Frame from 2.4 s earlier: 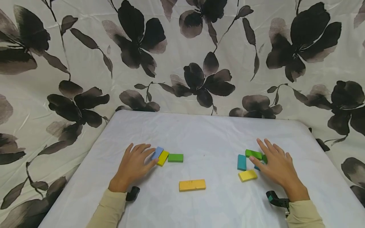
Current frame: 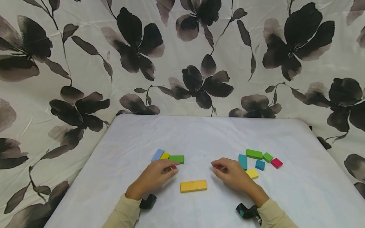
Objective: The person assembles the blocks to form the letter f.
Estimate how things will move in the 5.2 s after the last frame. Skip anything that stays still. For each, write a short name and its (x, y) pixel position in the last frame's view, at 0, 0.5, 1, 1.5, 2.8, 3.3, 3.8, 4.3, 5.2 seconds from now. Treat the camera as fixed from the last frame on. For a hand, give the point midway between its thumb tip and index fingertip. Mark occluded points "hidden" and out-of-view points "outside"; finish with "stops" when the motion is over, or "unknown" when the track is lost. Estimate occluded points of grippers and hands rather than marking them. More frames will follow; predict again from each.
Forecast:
long orange-yellow block: (193, 186) (193, 186) (193, 186) (193, 186) (194, 183) (195, 182) (197, 177) (202, 169) (206, 165)
left hand: (174, 167) (174, 169) (177, 175) (178, 182) (179, 182) (181, 178) (183, 170) (190, 159) (195, 153)
right hand: (206, 167) (201, 171) (199, 177) (198, 181) (198, 183) (198, 182) (199, 178) (203, 173) (205, 168)

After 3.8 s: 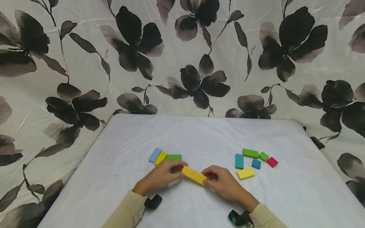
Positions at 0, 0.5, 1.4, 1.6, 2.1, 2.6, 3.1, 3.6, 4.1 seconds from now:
long orange-yellow block: (194, 175) (200, 168) (203, 164) (203, 163) (203, 164) (202, 165) (202, 166) (202, 171) (200, 174)
left hand: (181, 169) (187, 158) (193, 152) (193, 152) (193, 152) (193, 152) (194, 154) (194, 159) (192, 162)
right hand: (196, 177) (200, 171) (203, 167) (203, 167) (202, 167) (200, 168) (200, 167) (198, 172) (196, 176)

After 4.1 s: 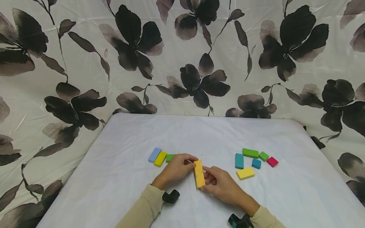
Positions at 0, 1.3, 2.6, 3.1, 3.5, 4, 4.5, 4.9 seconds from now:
long orange-yellow block: (200, 174) (203, 178) stops
left hand: (191, 161) (195, 168) (197, 169) (196, 170) (198, 172) (200, 179) (200, 183) (201, 184)
right hand: (196, 176) (199, 180) (201, 181) (201, 179) (208, 173) (223, 165) (234, 161) (240, 162)

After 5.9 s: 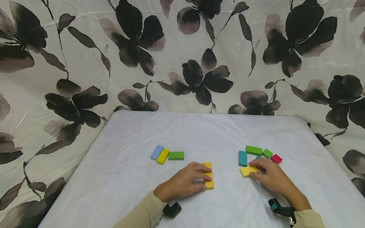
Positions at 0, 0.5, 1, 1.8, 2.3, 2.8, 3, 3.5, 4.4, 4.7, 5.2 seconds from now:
short pale yellow block: (249, 171) (250, 172) (250, 172) (248, 174) (246, 171) (244, 168) (243, 167) (242, 165) (232, 159) (228, 156) (224, 156)
right hand: (242, 168) (242, 168) (241, 170) (241, 169) (238, 166) (237, 161) (237, 161) (236, 160) (226, 154) (222, 152) (218, 150)

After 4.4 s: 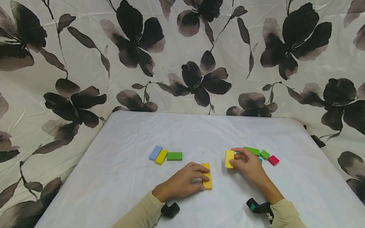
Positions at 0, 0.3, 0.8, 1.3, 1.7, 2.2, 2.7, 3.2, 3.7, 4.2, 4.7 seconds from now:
short pale yellow block: (230, 159) (226, 156) (222, 156) (220, 152) (217, 152) (213, 150) (208, 152) (206, 153) stops
right hand: (224, 154) (221, 152) (217, 151) (215, 147) (212, 147) (208, 146) (204, 147) (202, 148) stops

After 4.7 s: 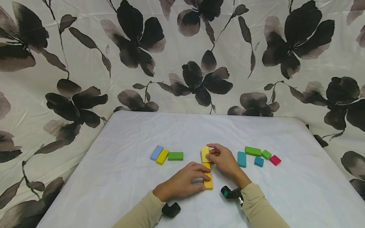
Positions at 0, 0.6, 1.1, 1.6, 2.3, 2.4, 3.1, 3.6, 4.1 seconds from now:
right hand: (201, 150) (202, 150) (202, 151) (202, 152) (207, 152) (210, 152) (233, 150) (237, 155) (234, 156)

